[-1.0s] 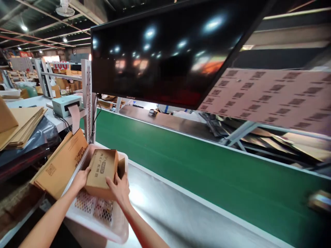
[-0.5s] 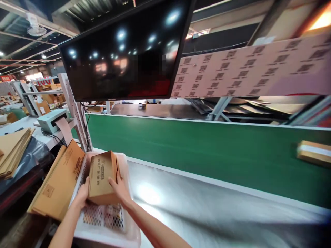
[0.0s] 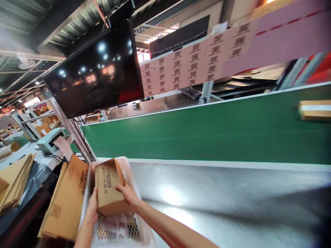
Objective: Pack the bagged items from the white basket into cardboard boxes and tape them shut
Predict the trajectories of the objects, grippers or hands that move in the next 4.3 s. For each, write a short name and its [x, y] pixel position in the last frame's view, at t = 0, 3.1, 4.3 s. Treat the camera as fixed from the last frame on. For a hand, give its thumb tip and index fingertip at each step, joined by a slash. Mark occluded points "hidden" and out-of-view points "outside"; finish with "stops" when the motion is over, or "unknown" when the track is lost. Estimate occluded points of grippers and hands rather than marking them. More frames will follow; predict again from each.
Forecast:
small brown cardboard box: [110, 187] hidden outside
right hand: [116, 186]/[115, 182] outside outside

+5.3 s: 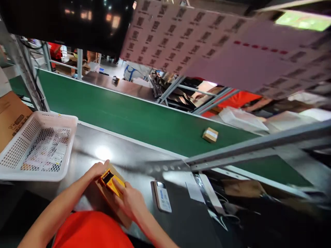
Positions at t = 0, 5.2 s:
small brown cardboard box: [113, 197] [131, 205]
left hand: [105, 161]/[103, 171] [124, 215]/[128, 217]
right hand: [118, 195]/[113, 178] [131, 219]/[130, 219]

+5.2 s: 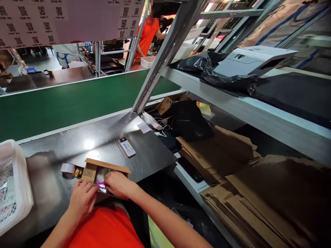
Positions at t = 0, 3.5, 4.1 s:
yellow tape dispenser: [73, 171] [101, 172] [102, 171]
left hand: [95, 191]/[99, 189] [94, 191]/[95, 179] [88, 186]/[96, 157]
right hand: [107, 186]/[107, 187] [122, 175]/[105, 168] [115, 179]/[104, 170]

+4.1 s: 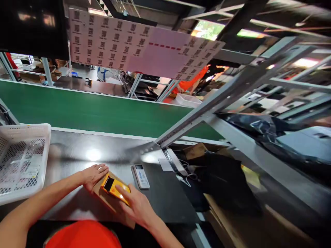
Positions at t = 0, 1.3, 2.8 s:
small brown cardboard box: [111, 198] [113, 191] [93, 174]
yellow tape dispenser: [116, 188] [143, 223] [110, 196]
left hand: [92, 195]/[108, 170] [117, 216]/[129, 189] [88, 189]/[103, 168]
right hand: [124, 204]/[115, 187] [156, 244]/[143, 220] [116, 205]/[109, 192]

